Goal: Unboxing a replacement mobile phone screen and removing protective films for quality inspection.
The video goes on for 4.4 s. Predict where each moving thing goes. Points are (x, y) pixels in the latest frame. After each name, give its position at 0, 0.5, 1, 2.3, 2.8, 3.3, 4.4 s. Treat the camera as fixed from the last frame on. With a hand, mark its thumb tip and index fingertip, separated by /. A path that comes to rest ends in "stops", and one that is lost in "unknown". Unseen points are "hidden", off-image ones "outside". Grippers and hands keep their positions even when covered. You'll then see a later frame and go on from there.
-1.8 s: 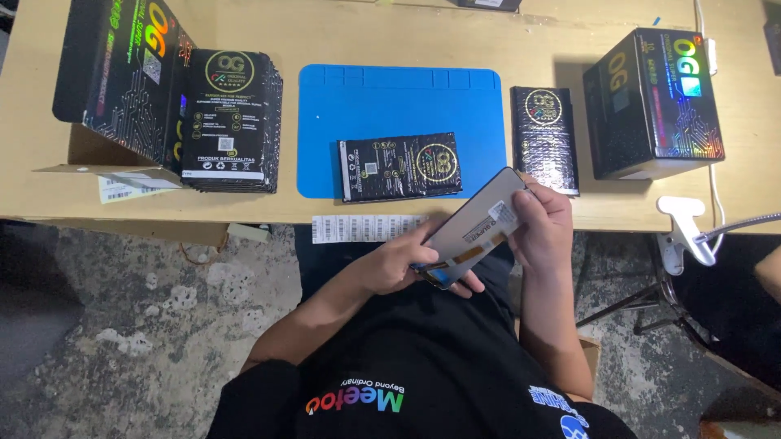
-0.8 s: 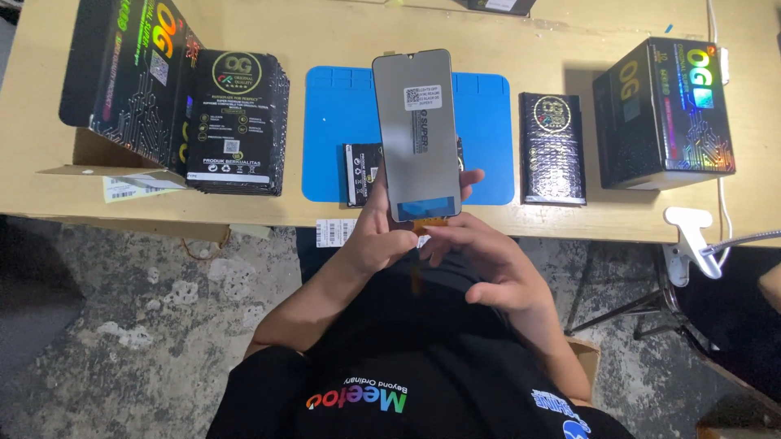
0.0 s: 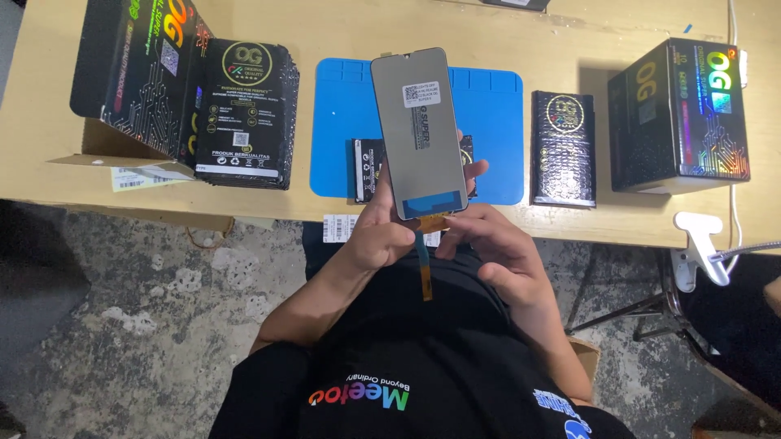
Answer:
phone screen with orange flex cable: (419, 134) (426, 137) (424, 139) (429, 140) (407, 115) (390, 100) (442, 133)
left hand: (422, 229)/(419, 120) (427, 229)/(426, 126) (440, 232)/(429, 131) (443, 224)/(433, 134) (429, 201)/(405, 109) (418, 177)/(397, 100) (427, 222)/(435, 131)
right hand: (487, 276)/(449, 221) (485, 278)/(451, 224) (477, 279)/(446, 227) (463, 278)/(433, 238) (446, 287)/(414, 252) (437, 300)/(418, 269) (459, 284)/(454, 260)

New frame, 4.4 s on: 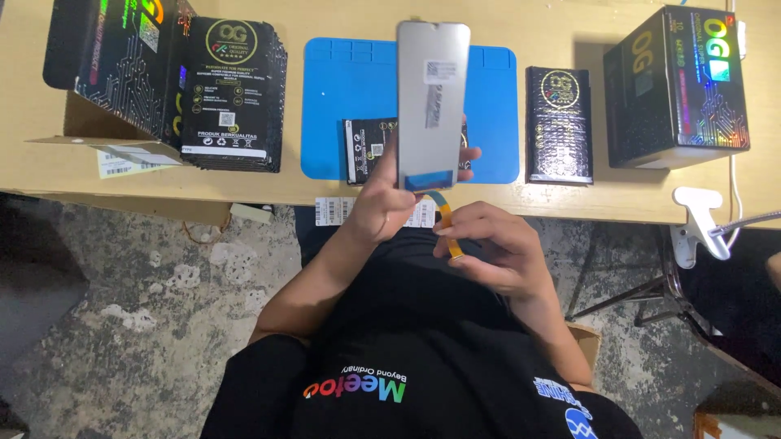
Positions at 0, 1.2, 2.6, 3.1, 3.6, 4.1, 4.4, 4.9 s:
phone screen with orange flex cable: (431, 106) (456, 138) (493, 133) (501, 147) (505, 165) (506, 170) (472, 148) (437, 142)
clear printed protective film: hidden hidden hidden (501, 147) (505, 165) (506, 170) hidden hidden
left hand: (419, 199)/(425, 105) (450, 194)/(448, 139) (461, 199)/(476, 146) (469, 208)/(481, 151) (457, 227)/(466, 215) (461, 221)/(452, 171) (475, 226)/(477, 165) (437, 225)/(426, 146)
right hand: (452, 260)/(446, 236) (439, 214)/(499, 147) (471, 207)/(480, 161) (484, 185)/(481, 160) (505, 195)/(500, 169) (508, 194)/(502, 171) (476, 209)/(492, 152) (454, 221)/(484, 164)

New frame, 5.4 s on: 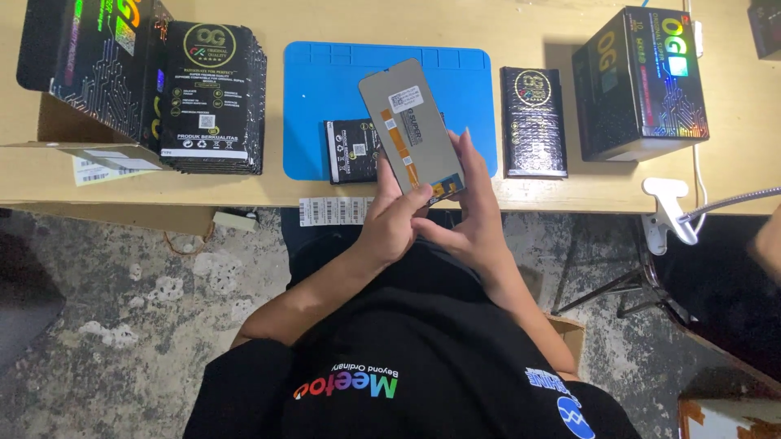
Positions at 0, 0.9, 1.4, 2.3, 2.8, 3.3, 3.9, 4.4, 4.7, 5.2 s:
phone screen with orange flex cable: (412, 132) (398, 126) (400, 125) (396, 138) (418, 137) (450, 174) (484, 210) (486, 211) (483, 199) (451, 148)
left hand: (426, 188)/(400, 133) (437, 194)/(390, 131) (443, 188)/(389, 128) (420, 204)/(385, 139) (429, 209)/(416, 138) (431, 231)/(441, 164) (444, 244)/(471, 180) (447, 257)/(474, 185) (447, 249)/(469, 176) (445, 206)/(431, 133)
right hand: (410, 219)/(470, 133) (424, 211)/(438, 147) (423, 207)/(441, 141) (427, 218)/(458, 156) (471, 217)/(462, 187) (478, 214)/(478, 207) (549, 182)/(537, 171) (557, 187)/(511, 153) (547, 169)/(540, 138) (470, 165)/(493, 115)

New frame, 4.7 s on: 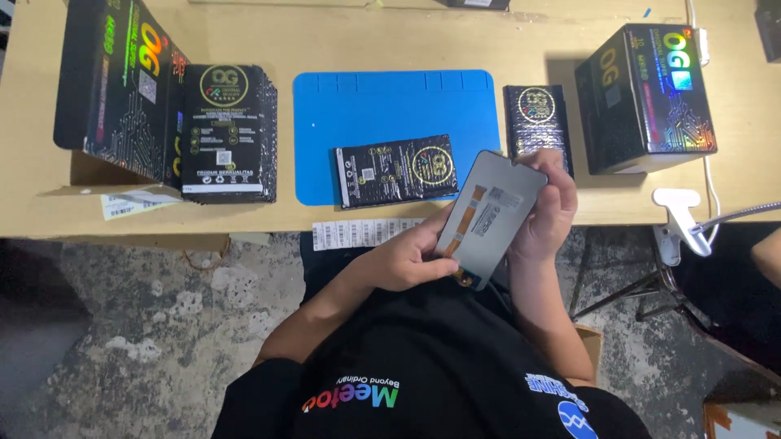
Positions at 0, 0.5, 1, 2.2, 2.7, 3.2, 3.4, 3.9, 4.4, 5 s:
phone screen with orange flex cable: (489, 219) (456, 170) (459, 164) (498, 152) (501, 144) (501, 145) (491, 145) (480, 157) (464, 196) (453, 218)
left hand: (455, 269)/(474, 197) (452, 226)/(436, 156) (454, 229)/(440, 148) (457, 215)/(471, 191) (453, 206)/(471, 181) (446, 200)/(468, 178) (458, 214)/(472, 189) (463, 227)/(470, 223) (464, 216)/(469, 210) (451, 180)/(457, 169)
right hand: (551, 188)/(543, 159) (476, 186)/(496, 138) (448, 190)/(490, 130) (489, 171)/(527, 135) (486, 172)/(530, 140) (483, 171)/(532, 140) (484, 167)/(514, 130) (476, 181)/(490, 130) (459, 229)/(474, 145) (455, 252)/(452, 160)

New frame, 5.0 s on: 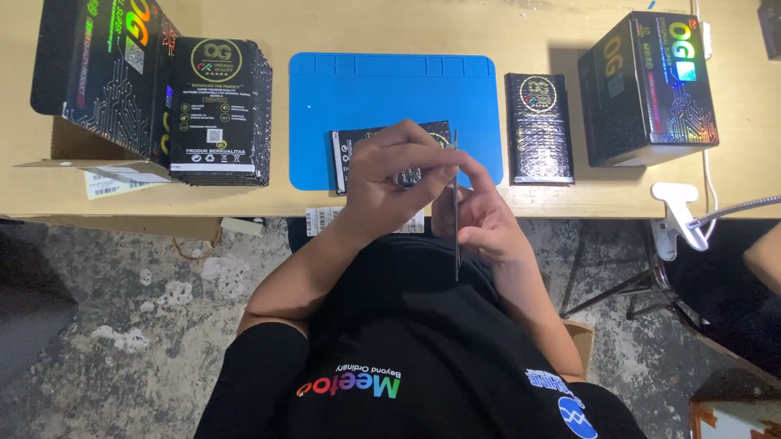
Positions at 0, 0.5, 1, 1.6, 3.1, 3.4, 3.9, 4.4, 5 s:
phone screen with orange flex cable: (455, 207) (446, 190) (466, 176) (508, 168) (497, 168) (485, 134) (435, 107) (425, 107) (435, 117)
clear printed protective film: hidden hidden hidden hidden (497, 168) (466, 154) (375, 208) (386, 222) (491, 198)
left hand: (455, 167)/(462, 156) (429, 145)/(445, 141) (443, 180)/(449, 165) (451, 210)/(469, 212) (451, 217)/(460, 183) (455, 202)/(453, 172) (404, 159)/(417, 171) (401, 175)/(403, 180) (426, 186)/(421, 156)
right hand: (455, 244)/(454, 149) (439, 229)/(466, 144) (447, 212)/(499, 133) (484, 180)/(503, 153) (568, 137)/(569, 136) (461, 175)/(461, 174) (336, 272)/(341, 275) (375, 295)/(372, 297) (571, 201)/(562, 201)

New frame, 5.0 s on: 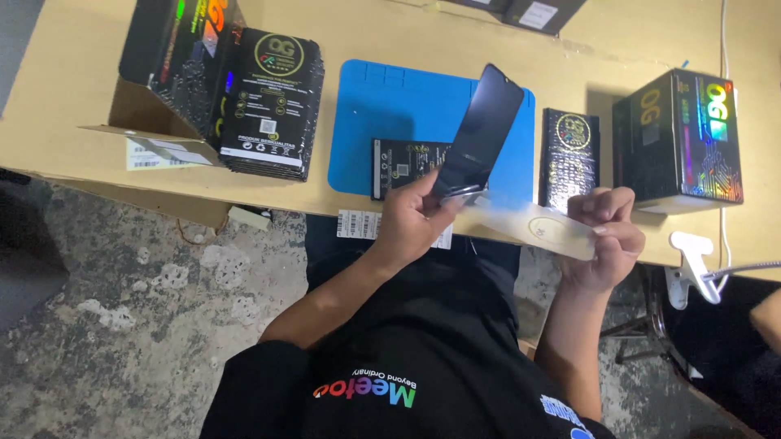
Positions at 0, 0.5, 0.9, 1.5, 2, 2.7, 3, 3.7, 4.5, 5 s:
phone screen with orange flex cable: (480, 137) (496, 146) (511, 170) (522, 194) (522, 196) (521, 195) (521, 197) (521, 194) (520, 197) (516, 179)
clear printed protective film: (522, 222) (521, 216) (530, 214) (534, 214) (534, 219) (533, 227) (533, 222) (521, 194) (520, 197) (516, 179)
left hand: (461, 201)/(458, 172) (461, 209)/(459, 172) (466, 219)/(469, 181) (471, 231)/(482, 197) (471, 230)/(483, 200) (468, 231)/(477, 195) (469, 232)/(481, 198) (466, 229)/(473, 195) (470, 233)/(483, 203) (464, 221)/(473, 197)
right hand: (602, 235)/(594, 233) (601, 231)/(599, 232) (613, 221)/(616, 221) (618, 212)/(621, 213) (620, 219)/(622, 221) (622, 233)/(621, 241) (620, 223)/(621, 226) (567, 239)/(563, 234) (545, 246)/(548, 196) (580, 229)/(598, 181)

